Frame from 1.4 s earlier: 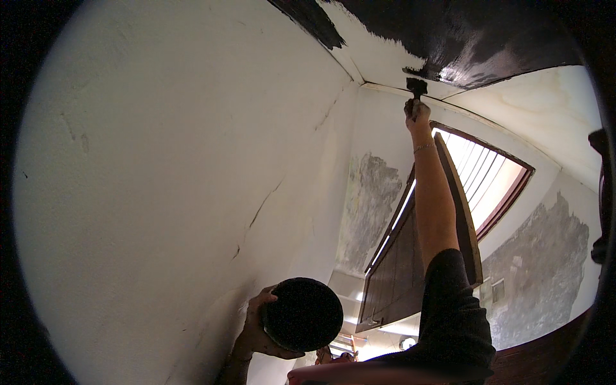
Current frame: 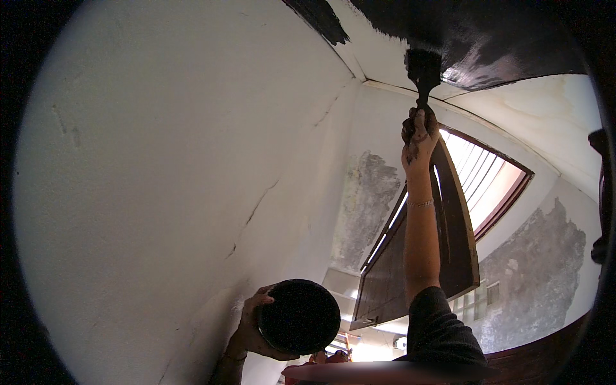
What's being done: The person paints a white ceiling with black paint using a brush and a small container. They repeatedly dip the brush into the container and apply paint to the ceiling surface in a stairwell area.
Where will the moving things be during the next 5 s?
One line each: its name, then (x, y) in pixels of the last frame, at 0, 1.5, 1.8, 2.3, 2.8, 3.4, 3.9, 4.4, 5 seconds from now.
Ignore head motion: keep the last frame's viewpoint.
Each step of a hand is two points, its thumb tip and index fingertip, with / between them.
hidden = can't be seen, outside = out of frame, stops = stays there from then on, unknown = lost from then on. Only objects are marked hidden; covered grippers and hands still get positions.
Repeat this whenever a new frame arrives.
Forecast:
wide paintbrush with red-tipped handle: (424, 85) (402, 97) (405, 76) (398, 86) (400, 88) (399, 76) (399, 71) (397, 73) (398, 90)
left hand: (261, 299)/(271, 289) (274, 320)/(279, 296) (289, 353)/(271, 300) (288, 347)/(270, 300) (288, 348)/(271, 299) (290, 350)/(270, 303) (275, 321)/(269, 296) (260, 307)/(270, 298) (281, 347)/(273, 304)
right hand: (420, 108)/(416, 106) (400, 106)/(397, 109) (401, 81)/(402, 82) (395, 88)/(396, 90) (396, 95)/(394, 95) (395, 85)/(393, 85) (396, 78)/(392, 78) (394, 93)/(387, 97) (396, 95)/(388, 102)

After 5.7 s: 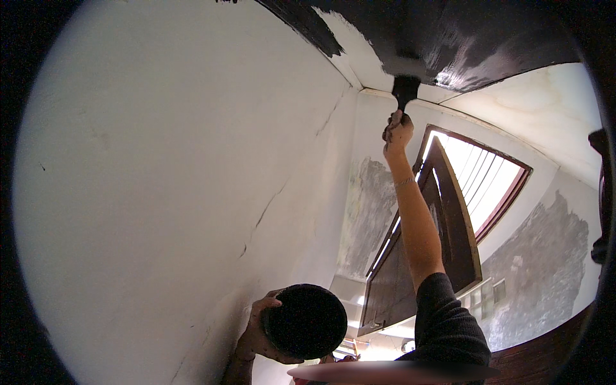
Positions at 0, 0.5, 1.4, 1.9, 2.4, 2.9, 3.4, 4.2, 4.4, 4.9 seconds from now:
wide paintbrush with red-tipped handle: (403, 98) (396, 78) (428, 208) (386, 329) (396, 331) (440, 305) (470, 286) (489, 250) (497, 241) (504, 232)
small can of black paint: (305, 321) (305, 319) (315, 314) (366, 317) (388, 332) (401, 315) (405, 310) (399, 311) stops
left hand: (295, 351)/(279, 302) (267, 302)/(277, 289) (311, 353)/(287, 298) (366, 348)/(351, 306) (391, 357)/(380, 321) (403, 344)/(385, 303) (408, 341)/(391, 302) (404, 341)/(384, 302) (408, 341)/(386, 303) (404, 346)/(384, 307)
right hand: (398, 108)/(391, 116) (390, 92)/(386, 100) (450, 246)/(448, 237) (399, 337)/(408, 329) (392, 333)/(404, 326) (455, 306)/(467, 300) (503, 277)/(508, 272) (527, 249)/(543, 242) (533, 242)/(552, 234) (542, 237)/(559, 227)

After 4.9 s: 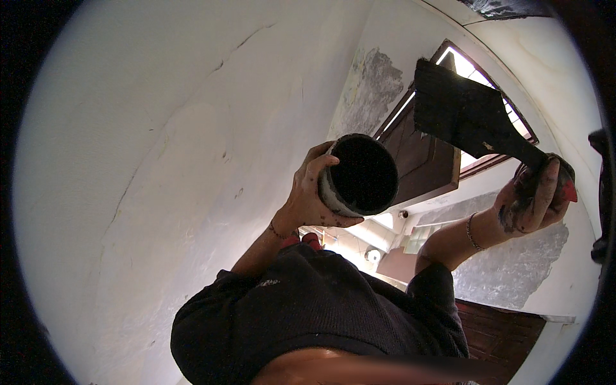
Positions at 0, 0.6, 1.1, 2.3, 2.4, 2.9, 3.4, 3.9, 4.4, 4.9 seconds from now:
wide paintbrush with red-tipped handle: (488, 127) (488, 129) (405, 167) (389, 178) (382, 175) (367, 179) (378, 157) (373, 133) (367, 145) (368, 150)
small can of black paint: (358, 176) (358, 181) (355, 171) (349, 179) (347, 177) (350, 179) (367, 183) (360, 155) (361, 166) (367, 174)
dark brown wooden door with a slit: (424, 154) (424, 154) (424, 154) (424, 154) (424, 154) (456, 163) (426, 187) (415, 177) (413, 183) (421, 183)
left hand: (358, 219)/(342, 156) (358, 222)/(343, 163) (357, 213)/(339, 154) (348, 220)/(333, 160) (347, 220)/(332, 161) (345, 222)/(325, 155) (356, 206)/(356, 122) (366, 163)/(376, 110) (380, 183)/(395, 133) (389, 195)/(408, 149)
right hand: (529, 160)/(551, 157) (529, 159)/(550, 155) (444, 152)/(452, 154) (416, 164)/(419, 176) (405, 165)/(408, 175) (462, 166)/(470, 163) (434, 175)/(450, 173) (425, 159)/(436, 159) (416, 158)/(423, 161) (423, 162)/(433, 164)

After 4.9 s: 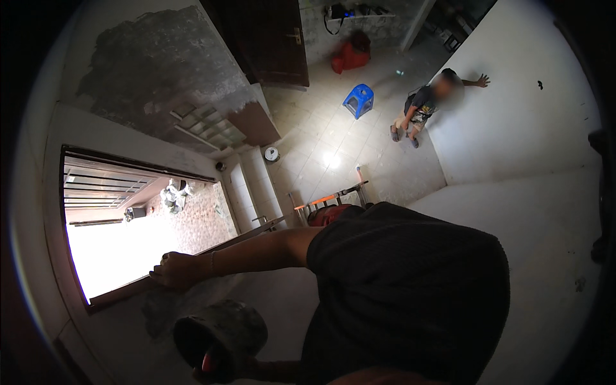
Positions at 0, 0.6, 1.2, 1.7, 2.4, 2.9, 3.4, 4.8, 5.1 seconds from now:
wide paintbrush with red-tipped handle: (211, 359) (241, 314) (249, 353) (259, 360) outside (295, 352) (248, 369) (250, 352) (258, 340)
small can of black paint: (220, 340) (221, 314) (242, 352) (261, 372) outside (290, 361) (262, 373) (252, 354) (262, 353)
dark brown wooden door with a slit: (178, 267) (160, 251) (182, 251) (165, 266) (174, 263) (168, 245) (164, 260) hidden (188, 246)
left hand: (212, 309)/(176, 330) (227, 312)/(195, 339) (261, 343)/(238, 376) (286, 359)/outside (313, 381)/outside (302, 353)/(292, 381) (277, 362)/outside (275, 350)/(255, 381) (283, 349)/(266, 380)
right hand: (167, 285)/(158, 273) (152, 240)/(152, 233) (128, 201)/(136, 195) (144, 190)/(142, 185) (140, 187)/(142, 181) (137, 155)/(135, 145) (132, 180)/(130, 171) unknown

